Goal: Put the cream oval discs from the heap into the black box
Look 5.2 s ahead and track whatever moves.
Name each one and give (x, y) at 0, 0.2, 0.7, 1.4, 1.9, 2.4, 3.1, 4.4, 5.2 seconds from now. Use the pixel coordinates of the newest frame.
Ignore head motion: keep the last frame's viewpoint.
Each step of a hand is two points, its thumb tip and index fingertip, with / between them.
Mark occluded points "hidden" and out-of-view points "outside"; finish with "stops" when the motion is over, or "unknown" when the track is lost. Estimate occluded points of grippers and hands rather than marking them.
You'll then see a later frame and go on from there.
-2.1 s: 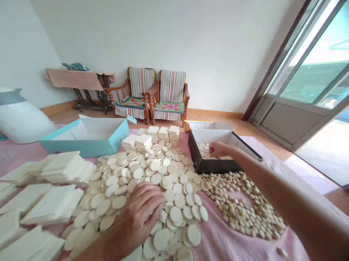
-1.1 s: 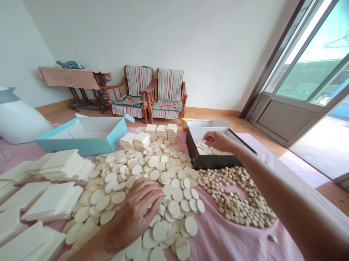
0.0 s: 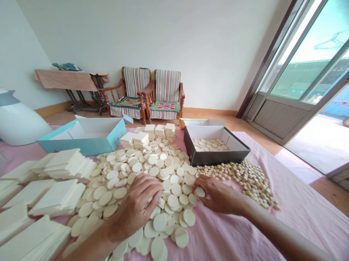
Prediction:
cream oval disc: (200, 192) (206, 185) (211, 139) hidden hidden hidden hidden hidden hidden
pile of small wooden beads: (244, 180) (244, 180) (244, 180) (244, 180) (244, 180) (245, 188) (240, 192) (253, 189) (256, 187)
left hand: (159, 191)/(165, 192) (159, 191)/(165, 192) (159, 191)/(165, 192) (185, 198)/(187, 202) (199, 189)/(201, 188) (197, 190)/(196, 191) (202, 190)/(205, 189) (193, 187)/(194, 190) (194, 187)/(196, 190)
right hand: (205, 198)/(198, 194) (208, 188)/(202, 186) (210, 140)/(210, 140) (195, 179)/(193, 170) (209, 175)/(210, 177) (214, 172)/(207, 172) (226, 175)/(223, 179) (228, 187)/(223, 186) (231, 182)/(227, 183)

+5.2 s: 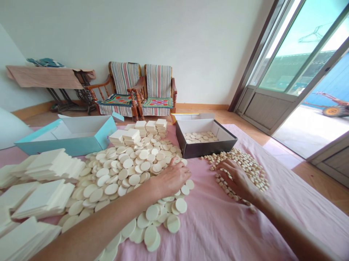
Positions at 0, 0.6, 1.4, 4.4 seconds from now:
left hand: (186, 178)/(187, 181) (186, 178)/(188, 181) (197, 178)/(198, 174) outside
right hand: (220, 171)/(216, 172) (220, 168)/(216, 168) (200, 172)/(200, 173) (199, 177)/(198, 177)

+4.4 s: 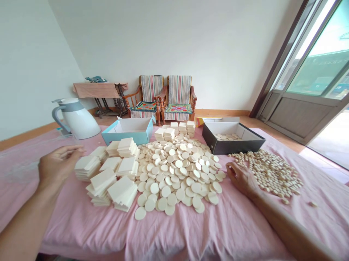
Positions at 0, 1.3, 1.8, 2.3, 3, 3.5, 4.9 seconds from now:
cream oval disc: hidden hidden (198, 152) (195, 149) (190, 151) (218, 131) hidden
left hand: (82, 150)/(83, 147) (198, 194)/(204, 198) (196, 193)/(199, 196) (194, 195)/(197, 199) (194, 195)/(197, 200) (193, 193)/(197, 198) (194, 191)/(199, 196)
right hand: (229, 168)/(227, 169) (219, 146)/(218, 148) (199, 153)/(195, 147) (195, 152)/(193, 148) (188, 155)/(187, 150) (216, 135)/(217, 133) (194, 138)/(193, 140)

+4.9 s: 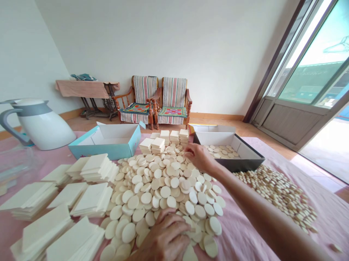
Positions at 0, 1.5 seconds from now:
left hand: (185, 240)/(191, 247) (188, 240)/(193, 237)

